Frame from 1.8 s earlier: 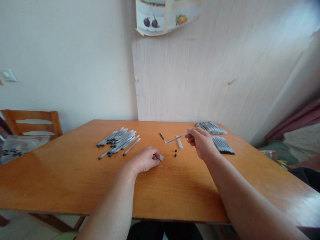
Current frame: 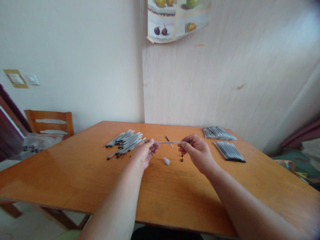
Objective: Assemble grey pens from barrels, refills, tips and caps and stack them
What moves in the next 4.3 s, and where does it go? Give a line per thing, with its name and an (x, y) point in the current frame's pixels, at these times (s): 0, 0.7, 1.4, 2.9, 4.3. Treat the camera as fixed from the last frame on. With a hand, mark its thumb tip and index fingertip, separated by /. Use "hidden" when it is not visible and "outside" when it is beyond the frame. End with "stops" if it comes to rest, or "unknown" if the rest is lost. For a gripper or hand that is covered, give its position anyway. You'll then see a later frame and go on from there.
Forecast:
grey pen: (167, 143) (166, 143) (167, 148) (159, 143) (215, 133)
right hand: (182, 143)/(184, 143) (179, 145)/(181, 145) (174, 153)/(175, 154) (176, 151)/(176, 154) (223, 142)/(224, 146)

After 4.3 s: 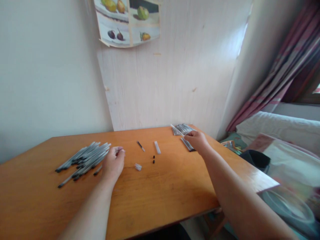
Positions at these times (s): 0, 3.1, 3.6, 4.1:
left hand: (124, 151)/(122, 149) (121, 150)/(121, 150) (113, 150)/(113, 149) (113, 150)/(113, 150)
right hand: (185, 138)/(187, 141) (197, 141)/(194, 140) (182, 143)/(180, 142) (156, 150)/(155, 151)

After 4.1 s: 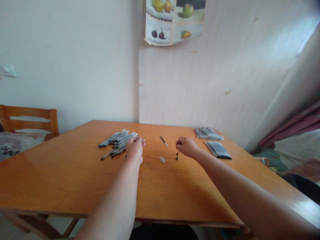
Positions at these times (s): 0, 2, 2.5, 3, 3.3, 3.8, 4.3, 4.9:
translucent grey pen barrel: (181, 146) (181, 146) (184, 146) (173, 139) (165, 135) (148, 140) stops
left hand: (143, 138)/(142, 138) (145, 138)/(145, 139) (145, 138)/(145, 139) (149, 140)/(149, 140) (158, 140)/(159, 143) (151, 137)/(152, 140) (150, 137)/(149, 140) (149, 137)/(148, 141)

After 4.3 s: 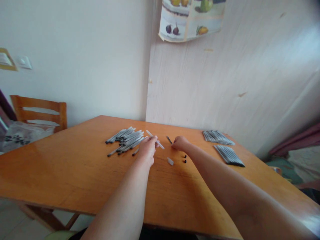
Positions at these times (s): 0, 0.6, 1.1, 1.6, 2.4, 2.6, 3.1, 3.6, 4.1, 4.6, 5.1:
translucent grey pen barrel: (155, 139) (155, 139) (158, 138) (168, 142) (181, 147) stops
thin black ink refill: (170, 141) (172, 137) (189, 131) (197, 136) (199, 137) (199, 138) (195, 142) (185, 145) hidden hidden hidden
left hand: (158, 136)/(157, 140) (157, 137)/(156, 140) (161, 133)/(162, 136) (166, 144)/(164, 138) (176, 152)/(176, 148) (177, 154)/(177, 149) (178, 155)/(178, 151) (178, 153)/(179, 152) stops
right hand: (173, 147)/(175, 147) (176, 142)/(177, 144) (192, 136)/(189, 134) (204, 133)/(200, 133) (207, 131)/(203, 132) (207, 131)/(203, 132) (202, 133)/(200, 132) (187, 141)/(183, 145) (189, 145)/(183, 140) (191, 159)/(185, 158) (191, 163)/(188, 163)

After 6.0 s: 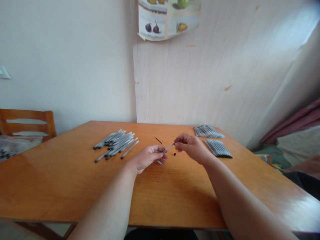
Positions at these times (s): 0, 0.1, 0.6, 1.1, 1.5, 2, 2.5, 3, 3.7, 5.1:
right hand: (176, 145)/(177, 144) (176, 145)/(176, 144) (176, 146)/(176, 144) (176, 146)/(176, 145) (175, 146)/(175, 144) (175, 146)/(175, 148) (175, 140)/(180, 152) (173, 143)/(179, 152) (174, 142)/(179, 151) (175, 139)/(177, 146)

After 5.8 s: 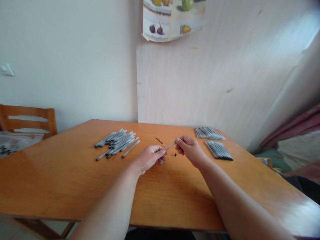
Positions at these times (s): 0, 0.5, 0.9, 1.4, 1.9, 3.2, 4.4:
translucent grey pen barrel: (170, 147) (170, 147) (170, 147) (169, 147) (178, 142) (178, 140) (159, 143)
clear pen cap: hidden hidden hidden hidden (160, 162) (159, 159) (147, 142)
left hand: (166, 151)/(166, 156) (167, 152)/(165, 154) (166, 150)/(166, 157) (168, 152)/(165, 156) (161, 156)/(163, 154) (161, 155)/(160, 155) (148, 139)/(146, 141)
right hand: (177, 139)/(178, 146) (175, 139)/(178, 146) (176, 139)/(178, 146) (175, 138)/(177, 145) (188, 133)/(190, 138) (190, 133)/(192, 138) (172, 144)/(173, 144)

